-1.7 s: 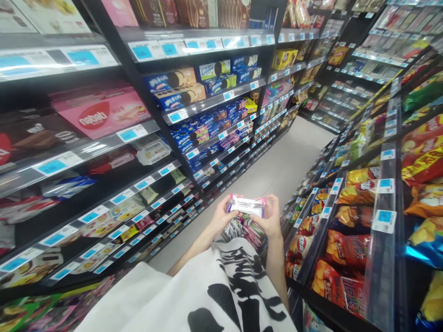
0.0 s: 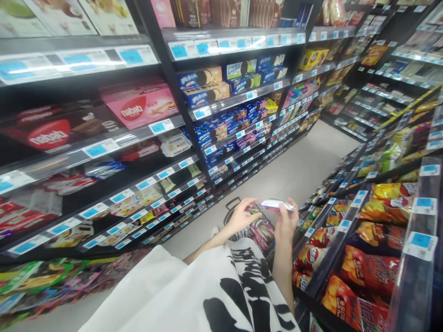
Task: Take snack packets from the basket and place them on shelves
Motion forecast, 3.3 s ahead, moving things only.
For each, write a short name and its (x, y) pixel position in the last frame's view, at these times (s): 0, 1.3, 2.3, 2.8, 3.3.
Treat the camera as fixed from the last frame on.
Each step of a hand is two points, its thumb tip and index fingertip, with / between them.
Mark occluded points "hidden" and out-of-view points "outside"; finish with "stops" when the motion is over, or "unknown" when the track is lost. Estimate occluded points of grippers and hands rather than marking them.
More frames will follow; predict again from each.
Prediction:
pink, purple and white snack packet: (276, 205) (247, 215) (225, 249) stops
left hand: (261, 214)/(260, 200) (240, 220)/(240, 222) (199, 212)/(197, 208) (200, 203)/(197, 202) (200, 203)/(197, 202)
right hand: (281, 204)/(288, 200) (244, 216)/(244, 217) (222, 247)/(219, 255) stops

